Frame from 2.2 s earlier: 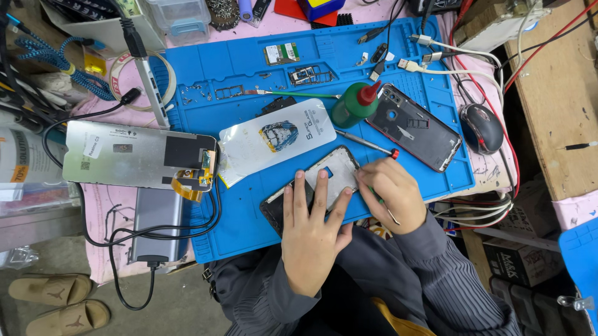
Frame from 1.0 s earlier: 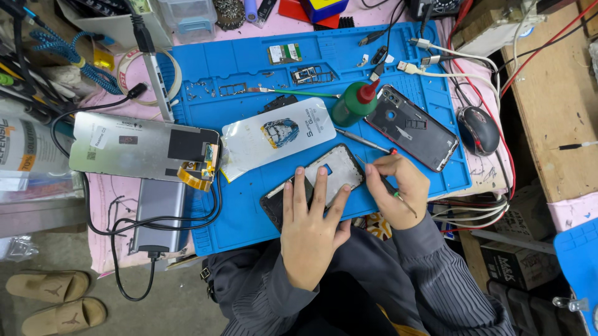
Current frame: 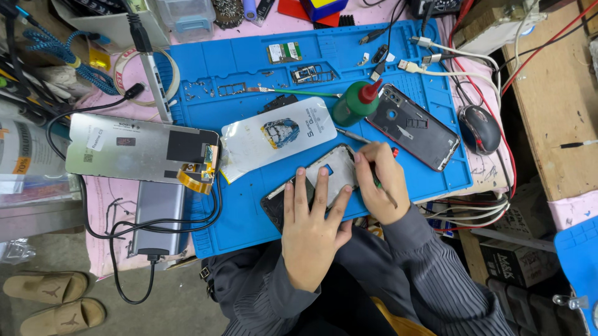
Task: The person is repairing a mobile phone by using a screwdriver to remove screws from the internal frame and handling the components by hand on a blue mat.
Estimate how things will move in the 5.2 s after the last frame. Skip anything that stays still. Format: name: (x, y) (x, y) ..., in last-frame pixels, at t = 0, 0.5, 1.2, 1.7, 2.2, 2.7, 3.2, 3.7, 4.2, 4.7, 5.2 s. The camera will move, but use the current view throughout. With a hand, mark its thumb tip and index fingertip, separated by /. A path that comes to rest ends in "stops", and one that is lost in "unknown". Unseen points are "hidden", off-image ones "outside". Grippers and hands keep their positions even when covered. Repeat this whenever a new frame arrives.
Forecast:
green-handled precision knife: (379, 184) (385, 184) (378, 177) (376, 181) (376, 182) (375, 185) (371, 184) (373, 188) (378, 185) (385, 173) (386, 161)
right hand: (360, 160)/(367, 164) (362, 157)/(369, 161) (356, 166)/(361, 159) (355, 169)/(360, 163) (356, 169)/(360, 163) (355, 170)/(360, 165) (352, 169)/(357, 163) (354, 170)/(359, 168) (354, 167)/(360, 168) (362, 164)/(361, 161) (361, 160)/(359, 154)

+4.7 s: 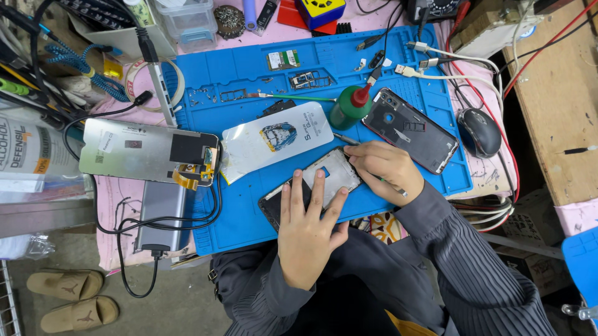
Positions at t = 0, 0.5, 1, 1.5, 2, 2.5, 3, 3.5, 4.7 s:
green-handled precision knife: (379, 177) (380, 166) (408, 189) (433, 217) (388, 185) (384, 192) (383, 194) (380, 192) (374, 187)
left hand: (344, 221)/(344, 187) (343, 223)/(345, 188) (347, 220)/(336, 182) (328, 228)/(316, 231) (353, 222)/(337, 183) (345, 224)/(341, 180) stops
right hand: (357, 168)/(356, 165) (356, 165)/(354, 159) (377, 195)/(384, 188) (396, 227)/(400, 222) (366, 181)/(366, 172) (363, 183)/(365, 176) (361, 183)/(366, 178) (358, 179)/(363, 175) (353, 174)/(353, 165)

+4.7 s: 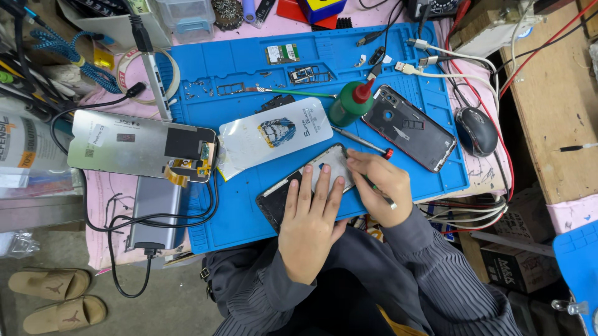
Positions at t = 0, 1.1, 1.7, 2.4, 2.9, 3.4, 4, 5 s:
green-handled precision knife: (372, 184) (381, 159) (377, 158) (375, 137) (373, 133) stops
right hand: (351, 171)/(351, 161) (357, 159)/(354, 156) (354, 162)/(349, 160) (354, 143)/(374, 130) (352, 139)/(371, 127) stops

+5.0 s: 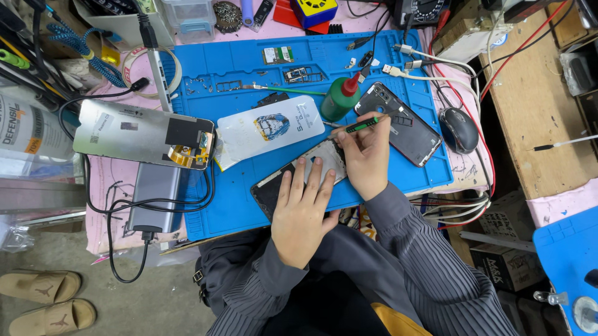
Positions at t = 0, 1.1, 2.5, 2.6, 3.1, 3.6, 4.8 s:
green-handled precision knife: (362, 125) (355, 179) (376, 159) (380, 181) (388, 149) (364, 144) (369, 133)
left hand: (334, 210)/(331, 170) (333, 212)/(327, 171) (339, 208)/(325, 167) (339, 204)/(326, 168) (324, 193)/(313, 184) (344, 196)/(327, 161) (340, 194)/(328, 162)
right hand: (340, 133)/(358, 120) (348, 172)/(344, 167) (350, 167)/(361, 163) (351, 188)/(361, 182) (369, 157)/(369, 145) (344, 139)/(343, 133) (347, 136)/(345, 131)

